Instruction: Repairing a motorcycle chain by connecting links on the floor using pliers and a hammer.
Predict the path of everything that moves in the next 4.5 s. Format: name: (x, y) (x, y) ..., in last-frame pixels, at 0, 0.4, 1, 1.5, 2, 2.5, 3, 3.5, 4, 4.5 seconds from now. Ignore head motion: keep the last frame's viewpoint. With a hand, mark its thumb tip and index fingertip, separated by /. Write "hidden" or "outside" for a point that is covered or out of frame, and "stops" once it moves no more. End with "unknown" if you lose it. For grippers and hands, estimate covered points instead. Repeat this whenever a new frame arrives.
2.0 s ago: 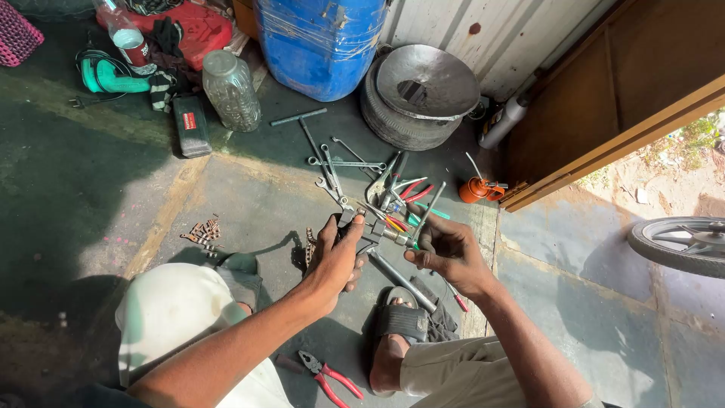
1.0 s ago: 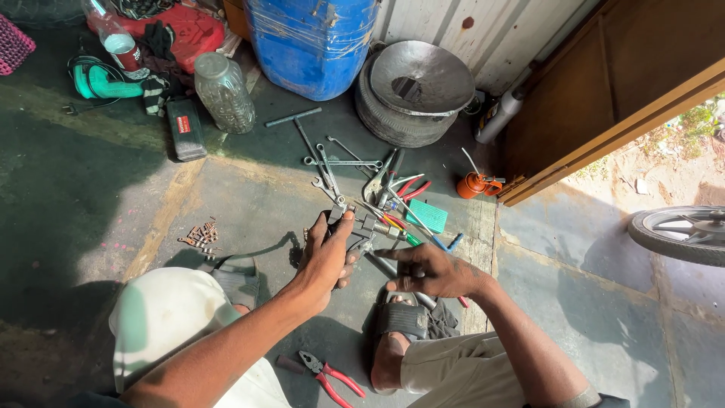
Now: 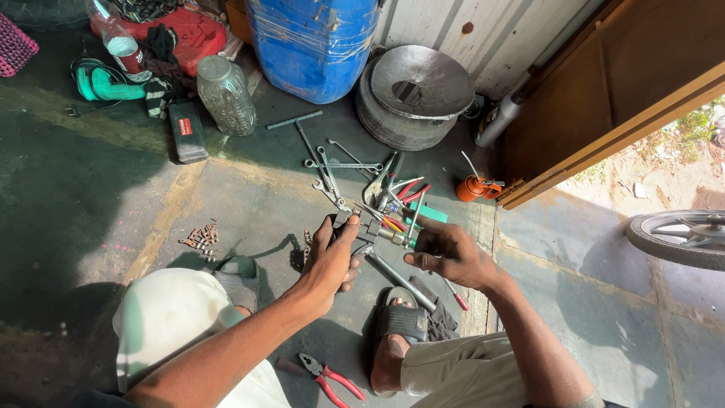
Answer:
left hand: (356, 221)/(355, 234) (353, 220)/(351, 231) (350, 214)/(327, 214) (352, 216)/(343, 220) (356, 220)/(343, 219) (354, 217)/(351, 227) (353, 219)/(351, 231) (358, 221)/(331, 221) stops
right hand: (408, 261)/(407, 213) (418, 260)/(419, 201) (408, 307)/(387, 265) (398, 280)/(403, 281) (392, 272)/(405, 275) (399, 246)/(407, 223) (394, 249)/(406, 270) (413, 226)/(415, 248) (421, 213)/(417, 244) (423, 242)/(418, 221)

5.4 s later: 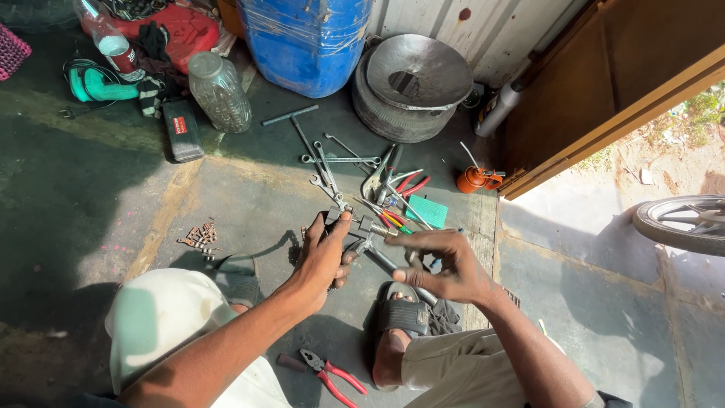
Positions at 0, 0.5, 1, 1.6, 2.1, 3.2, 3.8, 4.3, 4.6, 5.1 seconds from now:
right hand: (396, 278)/(389, 245) (385, 310)/(373, 271) (390, 276)/(401, 261) (393, 242)/(387, 221) (395, 246)/(389, 232) (408, 260)/(384, 256) (393, 268)/(402, 247) (395, 253)/(409, 209) (399, 259)/(400, 203) (398, 291)/(383, 241)

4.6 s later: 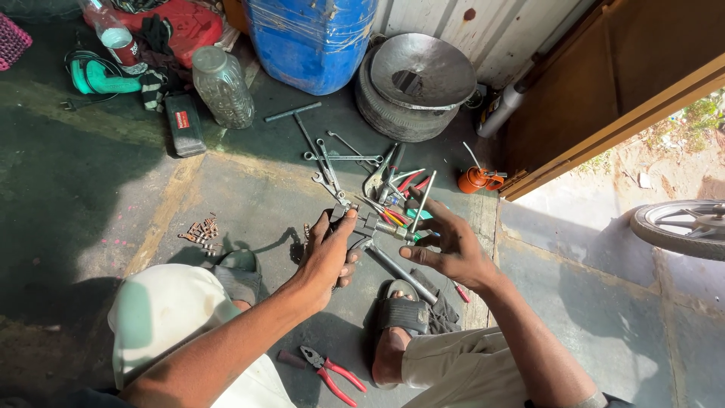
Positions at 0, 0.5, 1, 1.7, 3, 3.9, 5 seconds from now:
right hand: (403, 256)/(405, 199) (402, 289)/(387, 237) (394, 290)/(385, 244) (408, 244)/(420, 211) (418, 251)/(394, 243) (394, 291)/(380, 250) (407, 251)/(422, 241)

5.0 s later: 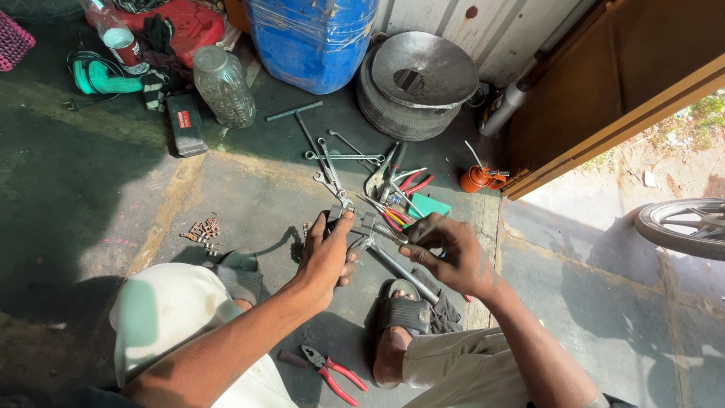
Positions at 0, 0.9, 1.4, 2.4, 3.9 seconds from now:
black chain breaker body: (344, 224) (337, 236) (338, 241) (370, 246) (339, 311)
steel T-handle chain breaker screw: (403, 238) (412, 229) (387, 265) hidden (364, 297)
rusty motorcycle chain: (305, 233) (305, 233) (305, 233) (305, 233) (375, 279)
left hand: (350, 215)/(349, 231) (351, 226)/(348, 235) (347, 230)/(328, 228) (383, 232)/(363, 220) (339, 298)/(329, 288)
right hand: (406, 253)/(421, 244) (407, 233)/(413, 229) (372, 266)/(378, 267) (439, 218)/(418, 202) (399, 233)/(391, 224)

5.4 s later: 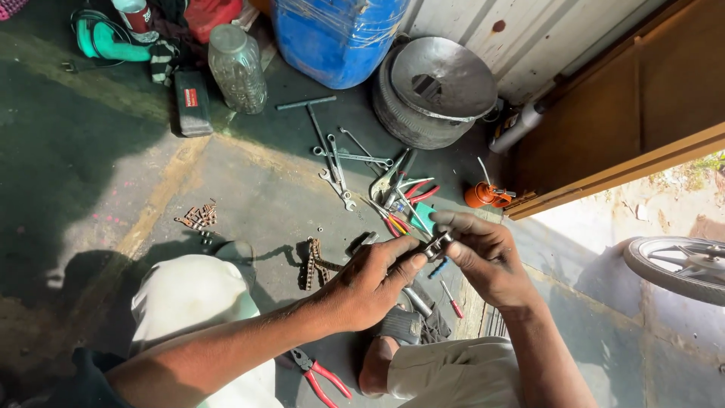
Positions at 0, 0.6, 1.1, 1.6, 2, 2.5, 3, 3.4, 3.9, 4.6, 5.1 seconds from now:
rusty motorcycle chain: (328, 264) (335, 267) (336, 272) (377, 292) (379, 283) (437, 253) (440, 250) (440, 253) (440, 255) (436, 264) (438, 262)
left hand: (423, 258)/(423, 257) (431, 261)/(427, 277) (432, 255)/(438, 265) (550, 43)/(507, 30) (426, 145)/(417, 165) (431, 267)/(429, 273) (433, 257)/(439, 269) (433, 259)/(436, 272) (438, 262)/(435, 271) (437, 275)/(432, 281) (443, 278)/(449, 256)
right hand: (447, 251)/(435, 226) (458, 239)/(423, 242) (455, 238)/(426, 239) (465, 232)/(439, 239) (454, 247)/(431, 242) (469, 258)/(466, 244) (450, 267)/(467, 238) (452, 270)/(467, 241) (450, 271)/(465, 247) (443, 278)/(459, 269) (448, 279)/(455, 268)

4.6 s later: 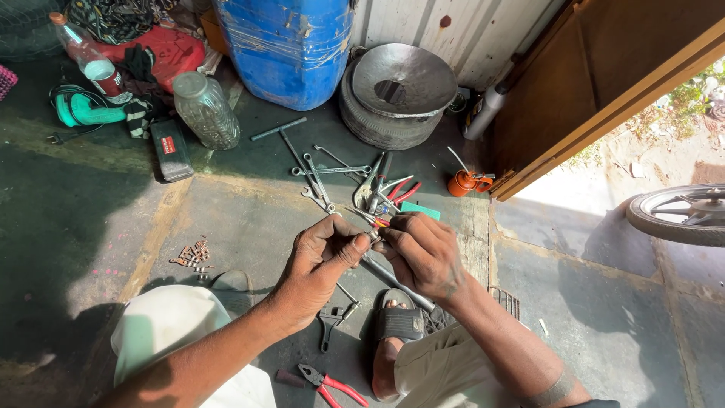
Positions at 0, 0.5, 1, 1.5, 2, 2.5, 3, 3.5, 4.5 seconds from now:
left hand: (365, 242)/(366, 249) (372, 243)/(380, 226) (368, 235)/(373, 231) (363, 229)/(361, 235) (380, 248)/(383, 252) (372, 246)/(375, 248) (375, 248)/(374, 253) (374, 254)/(380, 267) (362, 237)/(359, 249)
right hand: (378, 246)/(388, 234) (380, 245)/(385, 235) (360, 262)/(375, 235) (369, 247)/(360, 212) (392, 255)/(393, 237) (402, 243)/(390, 222) (386, 234)/(385, 253) (394, 230)/(388, 254) (343, 330)/(343, 319)

